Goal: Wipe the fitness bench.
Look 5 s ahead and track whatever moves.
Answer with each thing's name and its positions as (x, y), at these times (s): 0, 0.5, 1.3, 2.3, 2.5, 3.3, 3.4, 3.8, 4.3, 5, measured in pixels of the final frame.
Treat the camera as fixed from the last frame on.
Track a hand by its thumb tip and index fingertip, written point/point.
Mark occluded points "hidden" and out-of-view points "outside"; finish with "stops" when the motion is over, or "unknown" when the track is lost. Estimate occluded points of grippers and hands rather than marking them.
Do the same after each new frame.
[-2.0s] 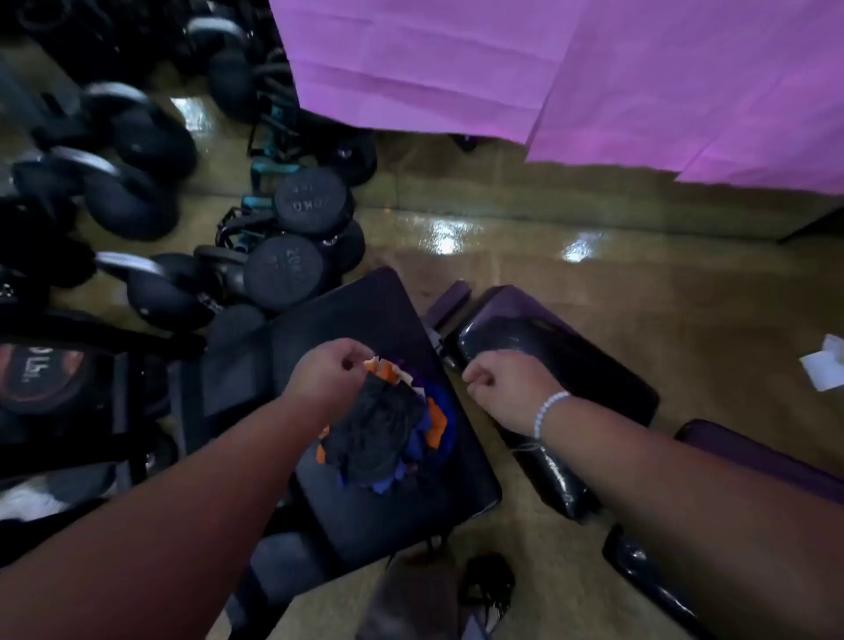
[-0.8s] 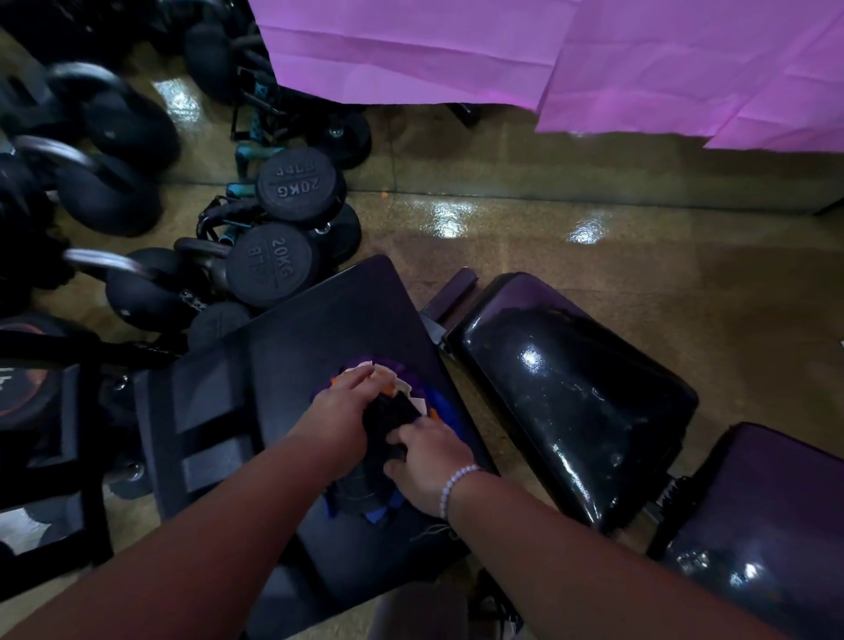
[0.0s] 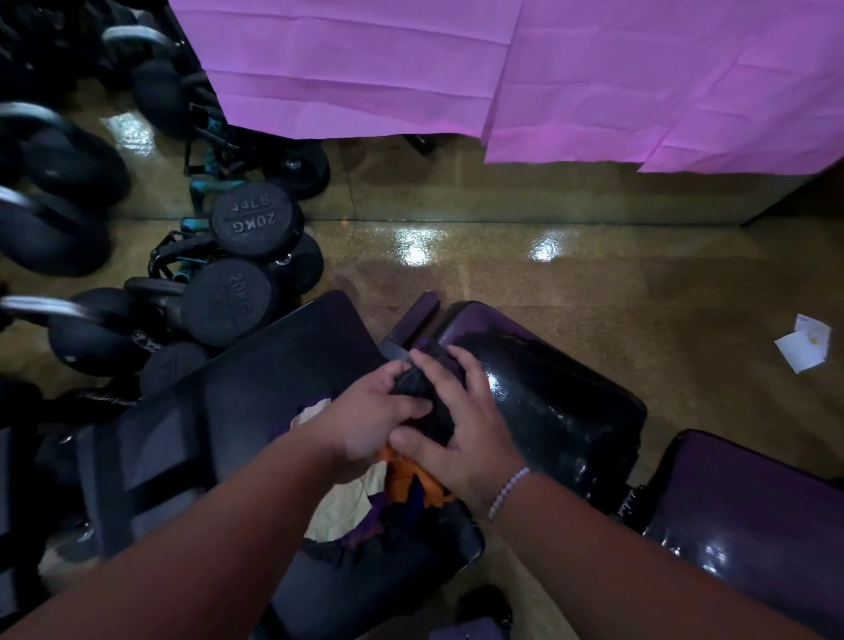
black, blue and orange round rag: (422, 435) (514, 383) (509, 414) (608, 392) (539, 373) (556, 454) (581, 454) (558, 393) (609, 425) (581, 410)
left hand: (433, 411)/(447, 382) (411, 390)/(424, 343) (405, 378)/(429, 338) (506, 350)/(509, 305) (503, 352)/(507, 307) (506, 353)/(504, 310) stops
right hand: (390, 433)/(403, 352) (478, 384)/(516, 346) (474, 435)/(485, 387) (592, 363)/(609, 361) (501, 367)/(521, 338) (518, 473)/(538, 417) (548, 463)/(575, 414) (516, 384)/(545, 347) (584, 411)/(602, 383) (547, 400)/(556, 362)

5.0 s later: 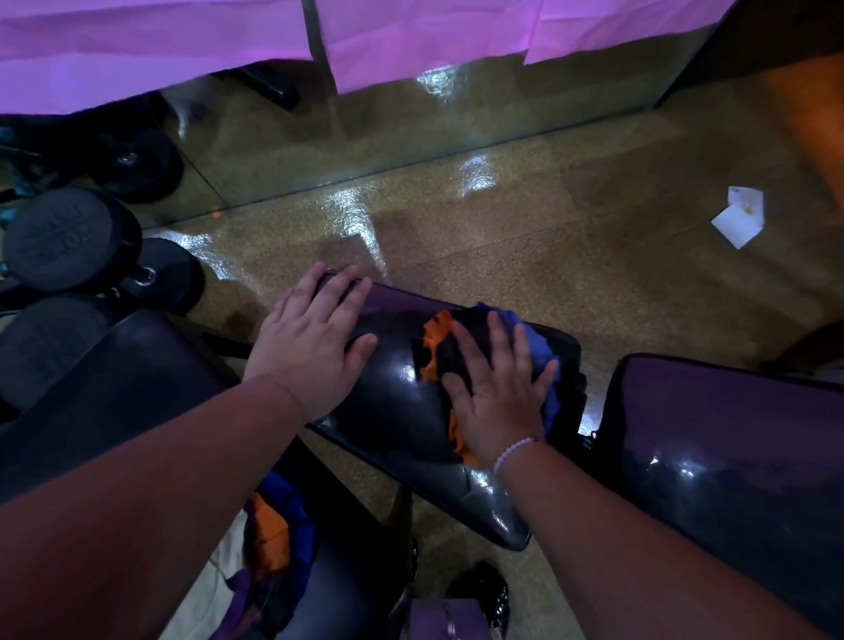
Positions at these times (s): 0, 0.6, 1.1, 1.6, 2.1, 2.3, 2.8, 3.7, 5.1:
black, blue and orange round rag: (488, 376) (524, 371) (472, 379) (482, 365) (431, 394) (498, 422) (529, 354) (538, 459) (521, 383)
left hand: (372, 334)/(360, 280) (372, 333)/(360, 279) (372, 334)/(360, 282) (371, 333)/(359, 280) (371, 335)/(361, 282) (371, 335)/(359, 282) (370, 334)/(360, 280) (371, 335)/(359, 282) (467, 349)/(449, 309)
right hand: (445, 375)/(452, 322) (521, 332)/(518, 329) (502, 358)/(491, 300) (438, 365)/(450, 312) (382, 426)/(398, 359) (454, 445)/(471, 380) (486, 330)/(519, 302) (511, 416)/(565, 388) (478, 375)/(494, 337)

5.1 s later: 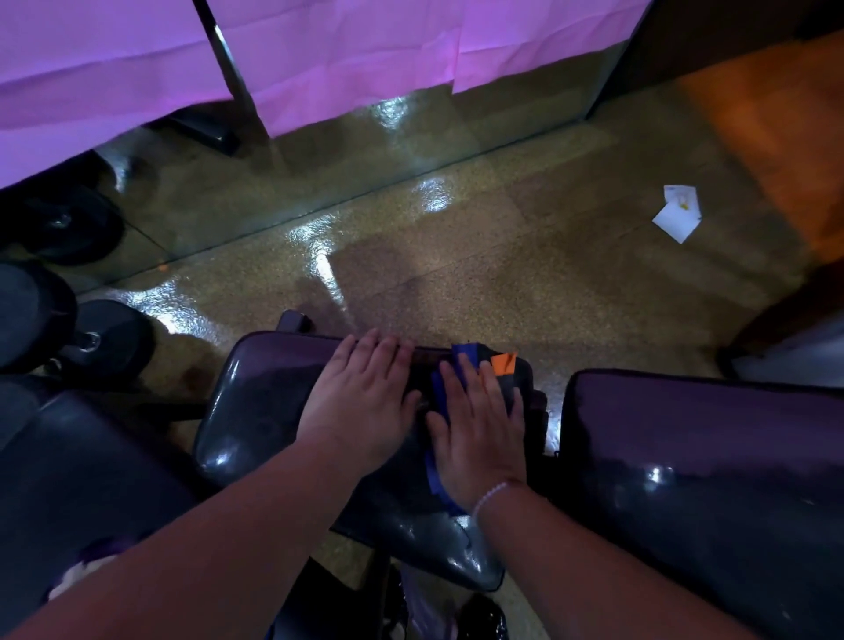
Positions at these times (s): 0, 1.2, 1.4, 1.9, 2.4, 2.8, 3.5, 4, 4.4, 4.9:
black, blue and orange round rag: (475, 416) (466, 427) (495, 476) (471, 495) (478, 456) (487, 529) (471, 536) (479, 458) (612, 409) (629, 417)
left hand: (414, 391)/(395, 350) (415, 391)/(397, 346) (416, 393)/(398, 346) (416, 393)/(397, 348) (416, 392)/(396, 345) (416, 392)/(396, 345) (415, 392)/(397, 345) (419, 392)/(401, 342) (473, 443)/(463, 401) (502, 508)/(527, 443)
right hand: (430, 414)/(445, 371) (425, 431)/(446, 384) (452, 469)/(474, 419) (420, 525)/(447, 454) (422, 456)/(467, 402) (455, 491)/(507, 459) (431, 599)/(448, 496) (469, 492)/(445, 451) (569, 423)/(572, 377) (588, 430)/(585, 377)

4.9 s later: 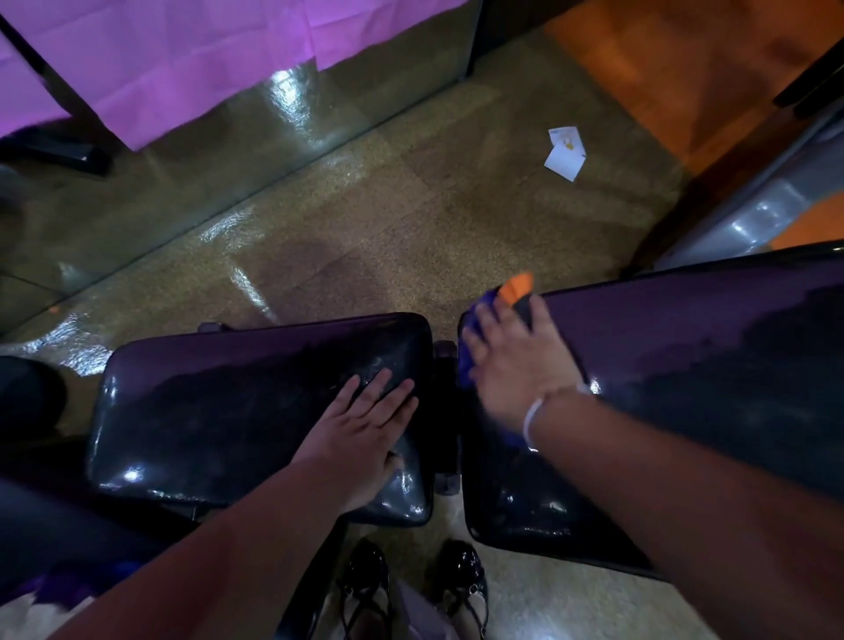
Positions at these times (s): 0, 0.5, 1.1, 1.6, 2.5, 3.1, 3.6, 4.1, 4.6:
black, blue and orange round rag: (504, 340) (480, 483) (496, 442) (529, 317) (603, 318) (675, 296) (669, 404) (723, 455) outside
left hand: (409, 448)/(422, 386) (408, 446)/(421, 383) (383, 458)/(405, 406) (358, 493)/(387, 423) (376, 519)/(398, 450) (399, 479)/(418, 417) (435, 466)/(433, 402) (646, 431)/(629, 352) (643, 430)/(626, 349)
right hand: (471, 361)/(464, 315) (470, 541)/(460, 487) (469, 482)/(454, 429) (497, 316)/(488, 286) (562, 339)/(547, 291) (633, 313)/(618, 271) (675, 462)/(641, 414) (739, 523)/(696, 448) (798, 287)/(787, 228)

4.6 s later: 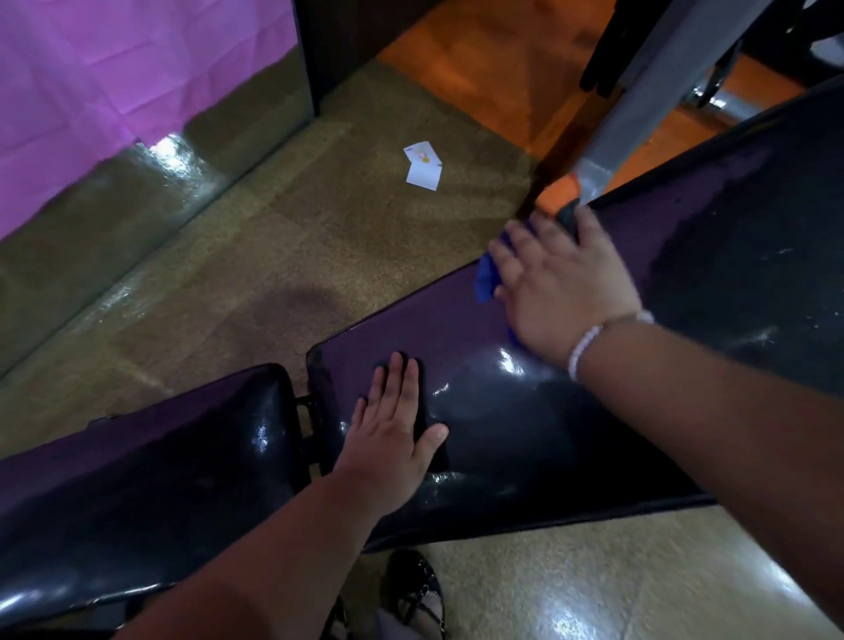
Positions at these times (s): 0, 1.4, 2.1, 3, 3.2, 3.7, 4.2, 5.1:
black, blue and orange round rag: (541, 257) (767, 163) outside (674, 354) (807, 308) (669, 389) outside outside
left hand: (440, 420)/(408, 359) (445, 429)/(405, 356) (443, 427)/(406, 352) (615, 321)/(597, 248) (612, 319)/(596, 249) (613, 327)/(593, 252) (615, 330)/(592, 254) (628, 338)/(586, 249)
right hand: (497, 283)/(491, 236) (671, 190)/(693, 172) (755, 173)/(785, 132) (624, 383)/(626, 325) (745, 327)/(755, 262) (638, 437)/(636, 366) outside (806, 312)/(822, 246)

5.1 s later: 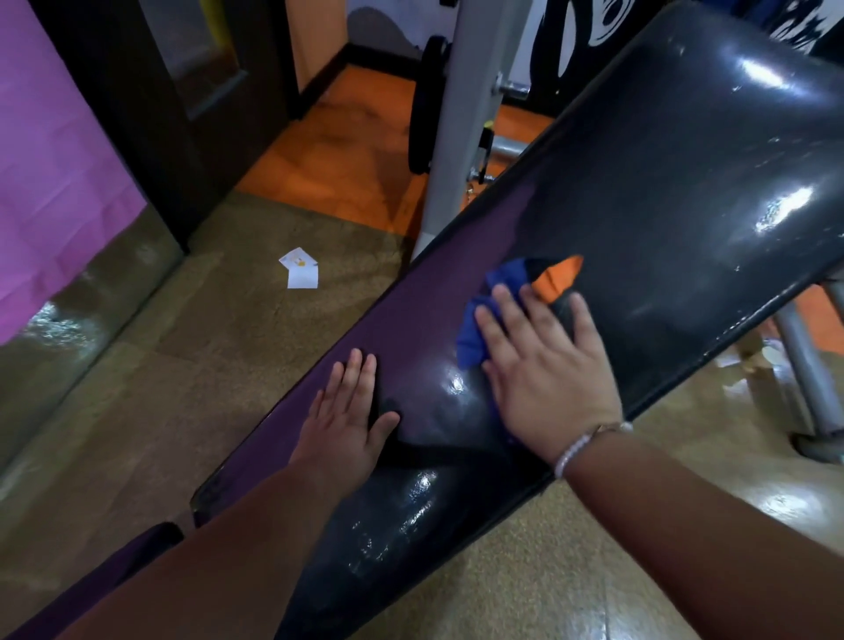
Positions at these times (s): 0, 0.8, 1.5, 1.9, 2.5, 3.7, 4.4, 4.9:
black, blue and orange round rag: (525, 337) (564, 313) (552, 353) (655, 251) (798, 131) (801, 112) (712, 223) (722, 207)
left hand: (396, 417)/(360, 354) (402, 417)/(362, 353) (392, 416)/(351, 350) (403, 399)/(382, 337) (703, 328)/(660, 185) (736, 327)/(667, 186) (727, 304)/(658, 179) (699, 194)/(707, 165)
right hand: (493, 362)/(495, 313) (536, 333)/(528, 297) (540, 377)/(520, 341) (619, 268)/(615, 231) (738, 156)/(740, 115) (755, 123)/(740, 87) (677, 260)/(663, 214) (797, 170)/(800, 138)

